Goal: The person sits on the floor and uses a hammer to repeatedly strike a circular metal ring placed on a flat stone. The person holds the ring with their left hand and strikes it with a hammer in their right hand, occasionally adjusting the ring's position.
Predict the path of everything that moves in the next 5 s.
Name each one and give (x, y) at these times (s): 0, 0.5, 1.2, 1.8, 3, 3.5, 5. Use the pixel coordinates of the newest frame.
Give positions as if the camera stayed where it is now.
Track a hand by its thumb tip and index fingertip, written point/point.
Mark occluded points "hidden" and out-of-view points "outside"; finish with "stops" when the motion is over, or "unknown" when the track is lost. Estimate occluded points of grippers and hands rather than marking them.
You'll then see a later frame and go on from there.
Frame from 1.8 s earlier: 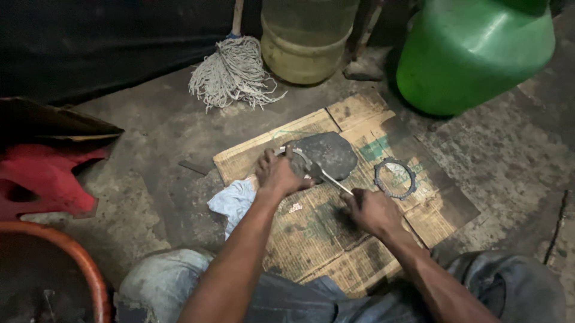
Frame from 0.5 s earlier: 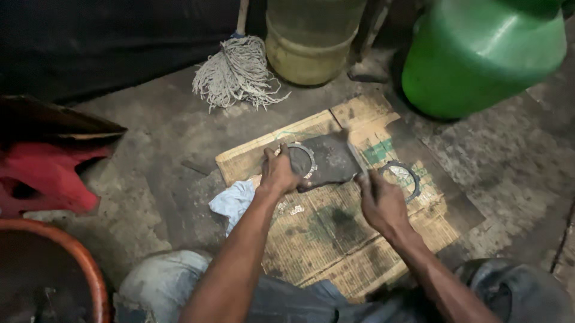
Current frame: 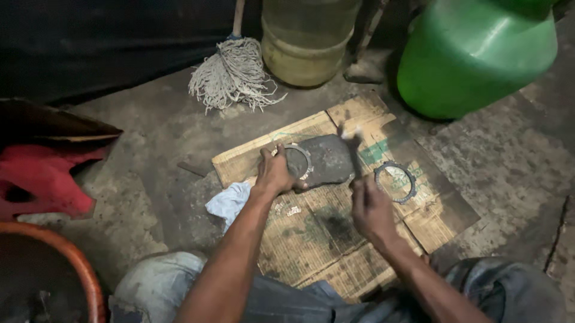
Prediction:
steel open-end wrench: (356, 162) (329, 191) (331, 185) (352, 161) (346, 172) (333, 184) (329, 187)
right hand: (357, 184)/(355, 189) (336, 203)/(341, 205) (336, 201)/(343, 201) (356, 182)/(357, 186) (346, 191)/(352, 184) (341, 204)/(348, 198) (335, 203)/(342, 200)

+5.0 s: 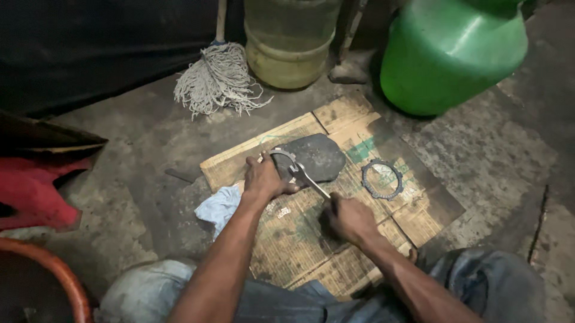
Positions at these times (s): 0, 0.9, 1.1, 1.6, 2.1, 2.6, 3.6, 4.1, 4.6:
steel open-end wrench: (318, 188) (329, 170) (319, 190) (328, 175) (335, 178) (324, 187) (323, 190) (332, 172) (322, 189)
right hand: (325, 204)/(331, 201) (335, 190)/(342, 190) (325, 202)/(329, 201) (334, 192)/(339, 189) (335, 191)/(339, 188) (330, 201)/(336, 203) (329, 204)/(334, 203) (337, 191)/(342, 191) (333, 208)/(332, 200)

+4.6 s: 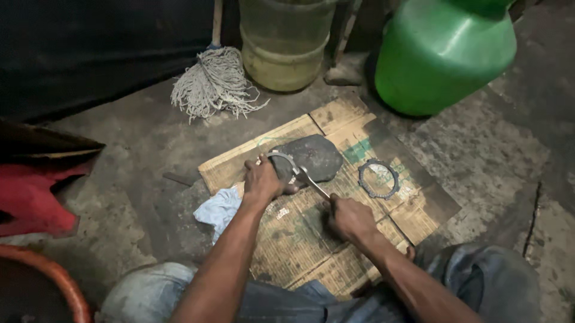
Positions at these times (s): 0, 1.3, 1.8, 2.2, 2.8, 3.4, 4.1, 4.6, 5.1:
steel open-end wrench: (320, 189) (329, 178) (317, 187) (317, 187) (317, 188) (335, 170) (338, 175) (317, 188) (342, 158)
left hand: (296, 191)/(258, 155) (292, 185)/(258, 143) (286, 180)/(245, 151) (289, 176)/(275, 186) (286, 175)/(279, 188) stops
right hand: (330, 209)/(330, 200) (335, 194)/(334, 197) (325, 200)/(329, 205) (323, 200)/(328, 205) (321, 199)/(325, 203) (336, 192)/(335, 194) (337, 192)/(335, 197) (323, 202)/(327, 201) (344, 182)/(339, 183)

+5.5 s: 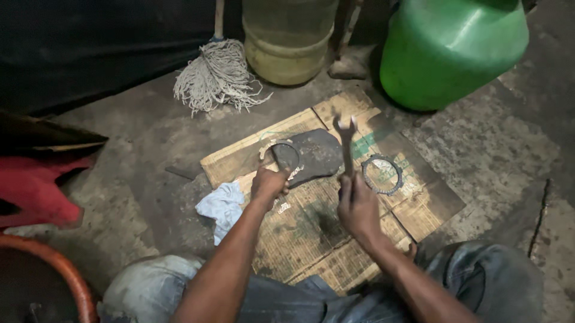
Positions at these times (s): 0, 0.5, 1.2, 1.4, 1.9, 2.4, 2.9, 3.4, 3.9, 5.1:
steel open-end wrench: (348, 159) (320, 189) (324, 182) (335, 164) (340, 162) (321, 185) (332, 171) (345, 154) (322, 183) (326, 172)
right hand: (347, 183)/(343, 184) (322, 204)/(327, 203) (325, 194)/(329, 195) (341, 184)/(340, 187) (340, 184)/(340, 183) (326, 201)/(332, 203) (337, 188)/(340, 189) (348, 180)/(345, 180) (323, 206)/(331, 201) (333, 190)/(336, 191)

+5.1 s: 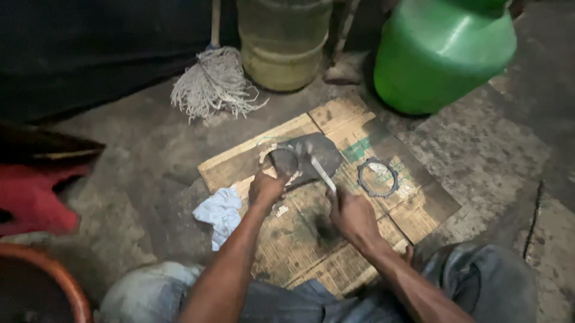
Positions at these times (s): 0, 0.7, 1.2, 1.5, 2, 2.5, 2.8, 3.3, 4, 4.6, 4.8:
steel open-end wrench: (325, 177) (328, 177) (339, 159) (339, 158) (332, 180) (324, 183) (331, 180) (339, 165) (320, 184) (340, 159) (319, 186)
left hand: (290, 173)/(282, 190) (290, 175)/(280, 187) (291, 175)/(281, 191) (291, 175)/(282, 192) (292, 175)/(283, 192) (293, 173)/(282, 192) (294, 176)/(279, 189) (287, 173)/(273, 178) (287, 174)/(276, 185) (286, 172)/(280, 188) (285, 173)/(280, 188)
right hand: (331, 194)/(335, 196) (337, 191)/(336, 192) (343, 181)/(343, 184) (345, 180)/(343, 181) (334, 189)/(334, 194) (331, 200)/(336, 201) (334, 195)/(340, 197) (343, 187)/(347, 181) (325, 199)/(331, 200) (344, 180)/(346, 187) (325, 201)/(331, 203)

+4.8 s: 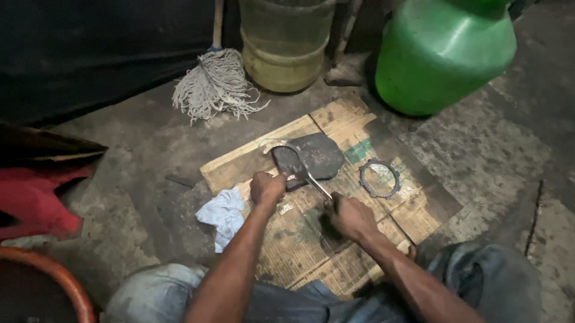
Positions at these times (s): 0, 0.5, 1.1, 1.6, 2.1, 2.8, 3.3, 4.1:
steel open-end wrench: (320, 187) (328, 175) (323, 186) (333, 173) (341, 164) (342, 165) (321, 183) (327, 181)
right hand: (325, 202)/(332, 203) (334, 192)/(339, 185) (327, 201)/(335, 203) (339, 188)/(339, 190) (342, 185)/(341, 188) (344, 183)/(342, 188) (331, 202)/(333, 201) (333, 198)/(337, 199)

